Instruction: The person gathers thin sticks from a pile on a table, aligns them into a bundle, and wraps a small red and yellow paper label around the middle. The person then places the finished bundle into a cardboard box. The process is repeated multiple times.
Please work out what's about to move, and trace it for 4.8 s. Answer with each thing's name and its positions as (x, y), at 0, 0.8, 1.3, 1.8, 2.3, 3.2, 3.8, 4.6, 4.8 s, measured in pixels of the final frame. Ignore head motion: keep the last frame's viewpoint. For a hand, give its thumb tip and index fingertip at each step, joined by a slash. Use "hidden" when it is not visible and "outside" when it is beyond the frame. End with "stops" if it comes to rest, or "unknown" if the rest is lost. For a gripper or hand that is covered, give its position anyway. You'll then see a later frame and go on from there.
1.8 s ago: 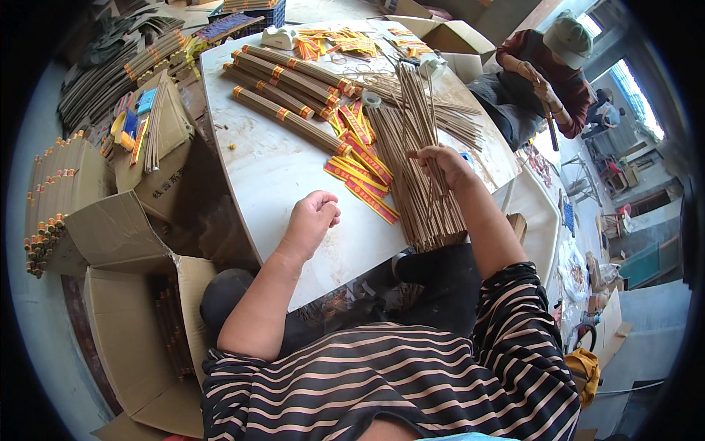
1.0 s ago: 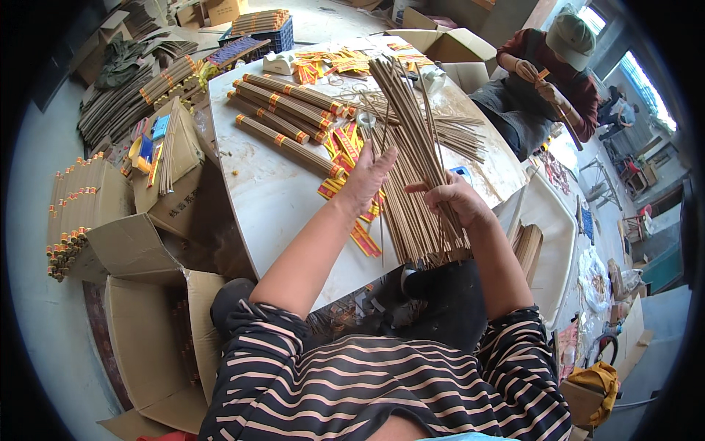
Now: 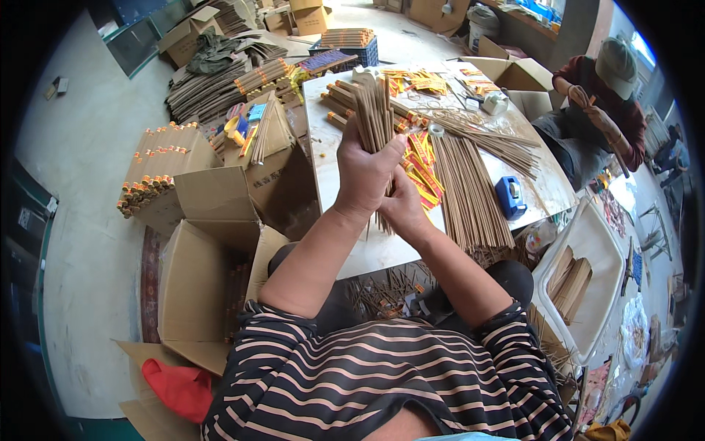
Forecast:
bundle of thin brown sticks: (377, 143) (345, 166) (333, 224) (337, 225) (338, 219) (336, 239) (335, 240) (335, 234) (335, 231)
left hand: (399, 138)/(387, 124) (356, 129)/(341, 114) (300, 151)/(302, 154) (321, 172)/(320, 171) (331, 181)/(334, 182) (324, 193)/(325, 197) (317, 189)/(323, 192) (324, 192)/(323, 200) (327, 192)/(328, 204)
right hand: (360, 192)/(371, 172) (350, 215)/(358, 203) (360, 279)/(369, 272) (361, 284)/(365, 276) (362, 276)/(368, 268) (350, 288)/(358, 284) (359, 280)/(346, 278) (358, 281)/(368, 277) (350, 285)/(356, 285)

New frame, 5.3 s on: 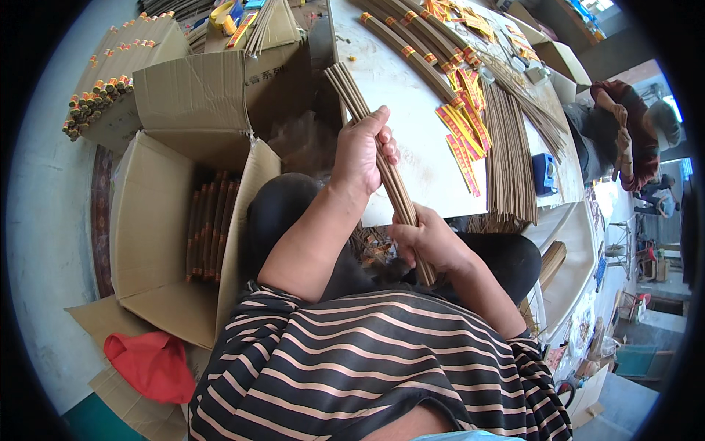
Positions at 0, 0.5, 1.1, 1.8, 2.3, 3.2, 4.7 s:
left hand: (383, 108)/(381, 125) (391, 105)/(384, 124) (379, 100)/(382, 122) (394, 111)/(385, 124) (396, 109)/(389, 124) (396, 111)/(384, 127) (402, 120)/(392, 130)
right hand: (391, 230)/(395, 228) (390, 225)/(398, 223) (393, 239)/(402, 241) (385, 230)/(393, 229) (389, 222)/(399, 220) (389, 228)/(397, 226) (394, 217)/(406, 212)

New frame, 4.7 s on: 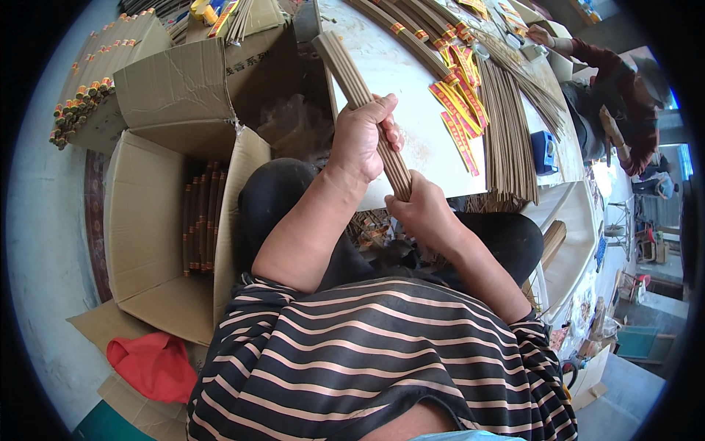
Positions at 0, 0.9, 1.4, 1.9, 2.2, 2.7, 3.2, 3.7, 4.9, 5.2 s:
bundle of thin brown sticks: (380, 138) (373, 131) (371, 129) (355, 124) (371, 131) (387, 141) (379, 144) (383, 139) stops
single thin brown stick: hidden hidden hidden (476, 198) (513, 167) hidden hidden hidden hidden hidden
single thin brown stick: hidden hidden hidden hidden hidden hidden hidden hidden (514, 148) (485, 136)
left hand: (393, 96)/(382, 107) (387, 89)/(380, 102) (374, 78)/(370, 99) (342, 67)/(341, 89) (373, 80)/(365, 98) (392, 91)/(384, 105) (375, 78)/(365, 92) (383, 80)/(378, 99) (370, 75)/(375, 101) (371, 75)/(377, 102)
right hand: (389, 198)/(401, 192) (399, 184)/(411, 180) (398, 185)/(407, 179) (494, 253)/(499, 247) (507, 177)/(513, 178) (387, 192)/(388, 201) (385, 206)/(393, 211) (386, 206)/(397, 204) (518, 161)/(522, 165) (449, 173)/(450, 153)

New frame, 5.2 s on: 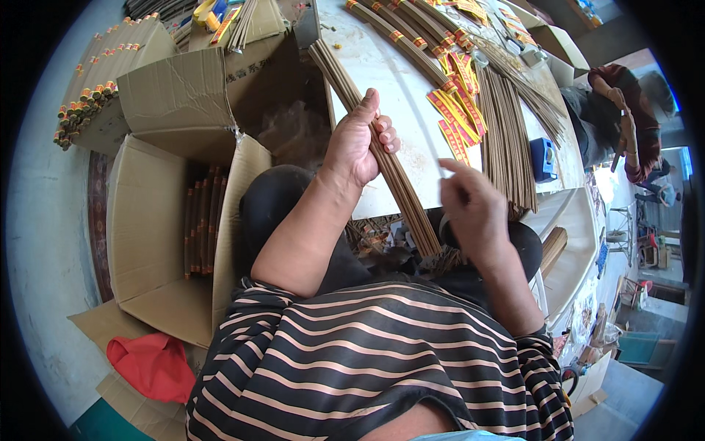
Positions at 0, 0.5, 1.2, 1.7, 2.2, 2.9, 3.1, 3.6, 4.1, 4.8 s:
bundle of thin brown sticks: (378, 147) (374, 149) (378, 149) (377, 147) (370, 148) (357, 153) (358, 157) (377, 150) (434, 72) (454, 91)
single thin brown stick: (483, 146) (383, 121) hidden hidden hidden hidden hidden hidden hidden hidden
left hand: (367, 86)/(374, 113) (367, 91)/(373, 115) (370, 93)/(377, 115) (377, 95)/(369, 114) (357, 85)/(360, 106) (319, 75)/(314, 106) (326, 79)/(316, 110) (362, 67)/(356, 99) (562, 88)/(530, 87) (519, 112)/(504, 115)
right hand: (443, 184)/(445, 164) (404, 187)/(405, 163) (397, 190)/(396, 168) (381, 212)/(393, 196) (380, 218)/(390, 222) (407, 207)/(420, 203) (398, 226)/(414, 222) (405, 206)/(423, 202) (407, 167)/(424, 164) (404, 149)/(408, 132)

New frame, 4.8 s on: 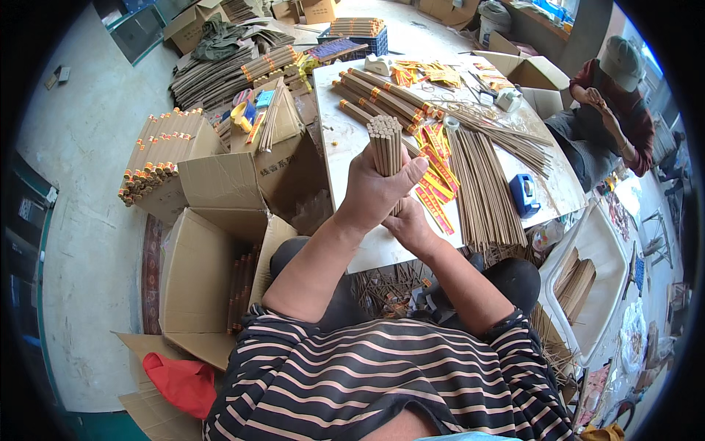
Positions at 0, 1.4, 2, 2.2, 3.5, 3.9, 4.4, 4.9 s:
bundle of thin brown sticks: (388, 163) (347, 171) (348, 169) (342, 172) (360, 157) (349, 141) (362, 143) (441, 149)
left hand: (420, 161)/(407, 169) (395, 168)/(382, 174) (395, 165)/(380, 173) (390, 164)/(376, 172) (401, 166)/(385, 173) (391, 147)/(375, 156) (411, 190)/(392, 196) (439, 217)/(438, 199)
right hand: (374, 214)/(377, 201) (360, 218)/(366, 212) (363, 213)/(369, 205) (358, 212)/(365, 206) (366, 212)/(372, 204) (368, 217)/(377, 214) (371, 245)/(378, 244) (420, 186)/(418, 166)

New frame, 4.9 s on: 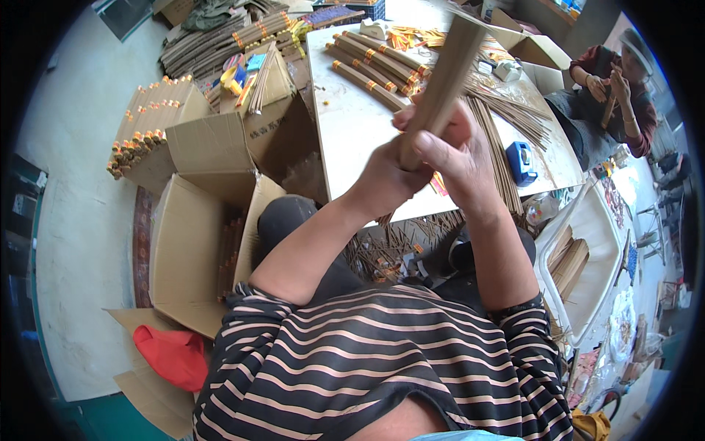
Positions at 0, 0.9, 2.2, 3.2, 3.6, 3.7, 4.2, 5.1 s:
bundle of thin brown sticks: (437, 99) (435, 98) (439, 108) (438, 150) (459, 149) (459, 150) (462, 159) (349, 178)
red and yellow paper label: (438, 184) (438, 184) hidden hidden hidden hidden hidden (420, 156)
left hand: (434, 171)/(433, 153) (418, 153)/(409, 134) (424, 161)/(417, 146) (427, 205)/(424, 199) (428, 204)/(423, 186) (430, 202)/(424, 183) (428, 213)/(421, 189) (362, 207)/(353, 202)
right hand: (414, 131)/(412, 115) (396, 84)/(408, 99) (385, 111)/(397, 124) (427, 116)/(434, 132) (437, 132)/(447, 149) (433, 135)/(443, 150) (443, 140)/(450, 156) (418, 168)/(431, 163)

